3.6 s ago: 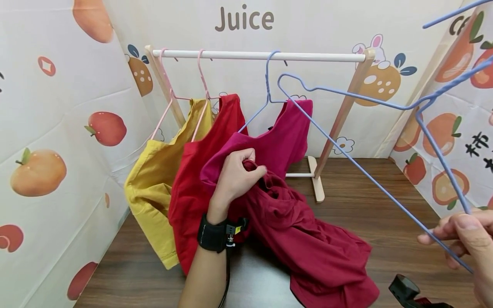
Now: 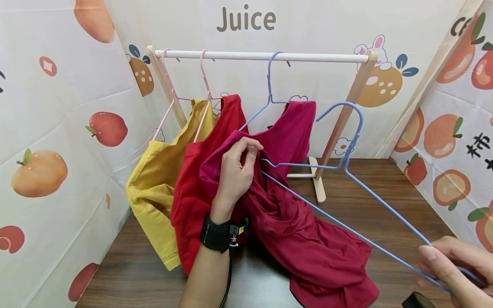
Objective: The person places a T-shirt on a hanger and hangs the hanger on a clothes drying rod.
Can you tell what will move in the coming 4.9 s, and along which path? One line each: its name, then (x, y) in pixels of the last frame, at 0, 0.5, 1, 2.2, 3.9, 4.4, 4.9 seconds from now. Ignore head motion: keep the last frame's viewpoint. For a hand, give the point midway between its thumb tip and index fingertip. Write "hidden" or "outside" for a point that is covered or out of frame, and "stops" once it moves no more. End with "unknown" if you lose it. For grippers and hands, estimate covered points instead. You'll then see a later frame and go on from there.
blue wire hanger: hidden hidden (334, 168) (328, 164) (324, 163) (325, 166) (311, 146)
left hand: (259, 147) (277, 155) (290, 163) (295, 166) (290, 159) (291, 159) (282, 154)

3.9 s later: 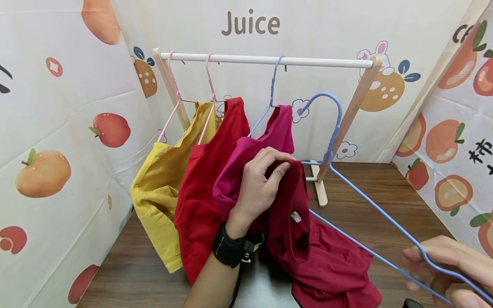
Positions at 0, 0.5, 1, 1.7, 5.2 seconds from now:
blue wire hanger: (329, 166) (330, 169) (316, 149) (286, 118) (317, 164)
dark red T-shirt: (312, 244) (313, 246) (313, 244) (302, 239) (337, 231)
left hand: (294, 162) (296, 163) (287, 157) (268, 147) (279, 168)

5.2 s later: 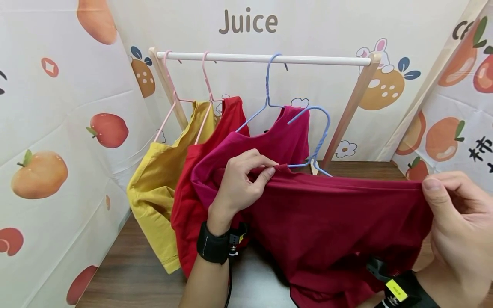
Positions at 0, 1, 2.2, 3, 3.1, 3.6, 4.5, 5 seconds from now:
blue wire hanger: (314, 163) (313, 160) (315, 157) (351, 155) (353, 155) (394, 138) (368, 100) (353, 106)
dark red T-shirt: (335, 231) (325, 232) (325, 237) (337, 234) (339, 234) (360, 220) (343, 194) (333, 195)
left hand: (276, 168) (276, 166) (276, 162) (267, 159) (266, 158) (264, 157) (268, 161) (288, 173)
right hand: (427, 184) (391, 186) (387, 202) (431, 207) (433, 208) (466, 202) (418, 155) (396, 161)

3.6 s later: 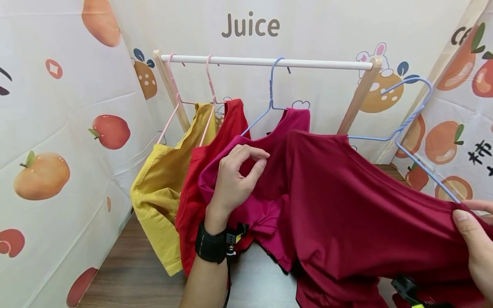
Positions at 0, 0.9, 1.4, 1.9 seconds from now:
blue wire hanger: (395, 140) (370, 103) (355, 109) hidden
dark red T-shirt: (362, 222) (345, 195) (335, 197) hidden
left hand: (267, 158) (271, 163) (292, 175) unknown
right hand: (467, 204) (420, 158) (397, 163) unknown

